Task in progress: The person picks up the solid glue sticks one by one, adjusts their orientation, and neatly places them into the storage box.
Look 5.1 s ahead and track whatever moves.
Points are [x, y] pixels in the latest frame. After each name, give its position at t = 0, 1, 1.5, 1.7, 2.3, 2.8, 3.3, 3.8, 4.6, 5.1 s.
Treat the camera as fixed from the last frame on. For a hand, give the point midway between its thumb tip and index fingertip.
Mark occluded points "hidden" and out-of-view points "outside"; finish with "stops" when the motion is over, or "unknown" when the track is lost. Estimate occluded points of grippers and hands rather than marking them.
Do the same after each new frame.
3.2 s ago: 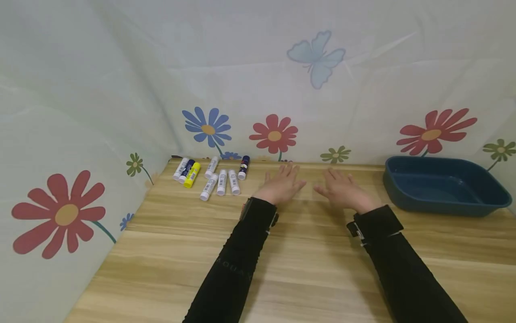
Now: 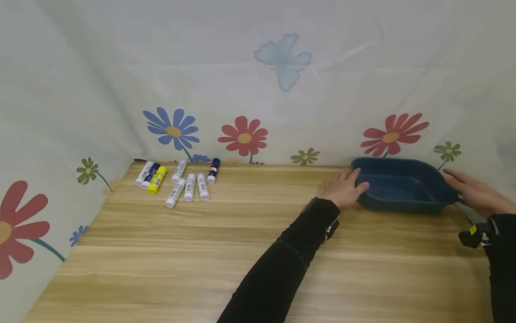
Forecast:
blue plastic storage box: [403, 185] [405, 185] [396, 182] [385, 181] [353, 174] [331, 175] [317, 176] [304, 177] [285, 184] [279, 189]
left hand: [365, 175] [363, 174] [353, 171] [344, 170] [311, 165] [290, 167] [276, 168] [263, 170] [244, 177] [239, 178]
right hand: [445, 171] [443, 174] [435, 169] [425, 169] [393, 163] [372, 163] [356, 164] [343, 165] [325, 172] [318, 176]

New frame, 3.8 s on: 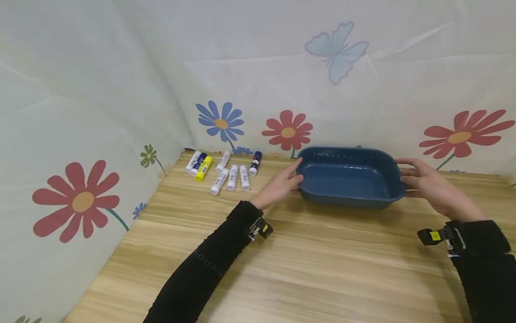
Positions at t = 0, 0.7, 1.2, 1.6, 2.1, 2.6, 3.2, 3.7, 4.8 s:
blue plastic storage box: [350, 177] [328, 182] [321, 187] [316, 188] [314, 194] stops
left hand: [305, 166] [286, 172] [280, 172] [277, 170] [275, 175] [273, 176] [273, 176] [273, 172] [272, 170]
right hand: [397, 167] [374, 173] [366, 176] [361, 179] [358, 183] stops

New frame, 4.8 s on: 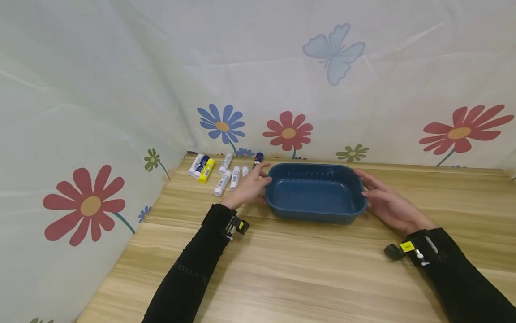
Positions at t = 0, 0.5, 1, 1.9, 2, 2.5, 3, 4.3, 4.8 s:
left hand: [274, 170] [246, 161] [228, 157] [225, 162] [227, 165] [232, 173] [232, 175] [232, 175] [234, 167]

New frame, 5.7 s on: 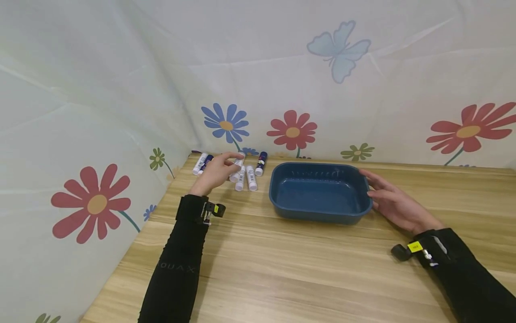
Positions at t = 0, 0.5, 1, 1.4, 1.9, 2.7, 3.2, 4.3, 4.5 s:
white glue stick: [237, 170] [245, 172] [250, 171] [257, 172] [265, 175] [269, 177] [273, 179] stops
left hand: [246, 162] [254, 163] [259, 163] [266, 165] [275, 166] [279, 168] [282, 171] [285, 173] [286, 173]

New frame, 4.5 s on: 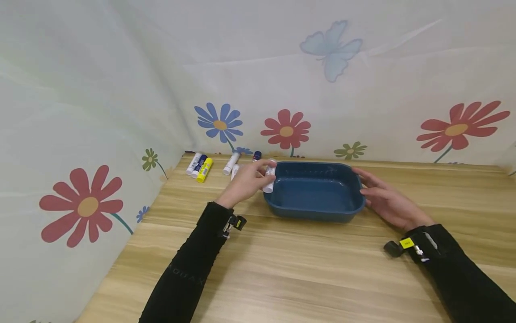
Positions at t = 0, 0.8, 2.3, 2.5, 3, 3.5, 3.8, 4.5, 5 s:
white glue stick: [269, 179] [278, 181] [282, 185] [280, 187] [280, 190] [280, 192] [277, 195] [274, 200] [274, 201]
left hand: [280, 172] [289, 173] [293, 182] [292, 183] [289, 188] [290, 185] [288, 188] [283, 194] [284, 192]

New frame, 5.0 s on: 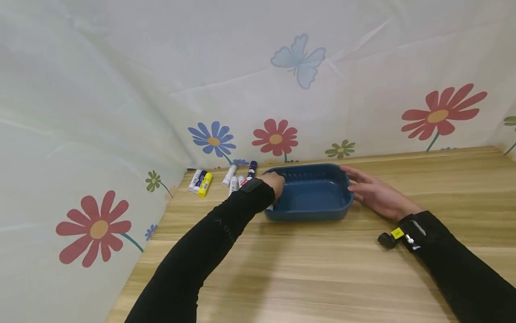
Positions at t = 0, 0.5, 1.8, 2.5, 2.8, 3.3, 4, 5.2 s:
left hand: [278, 196] [280, 193] [267, 161] [256, 160] [255, 161] [255, 158] [257, 155] [258, 168]

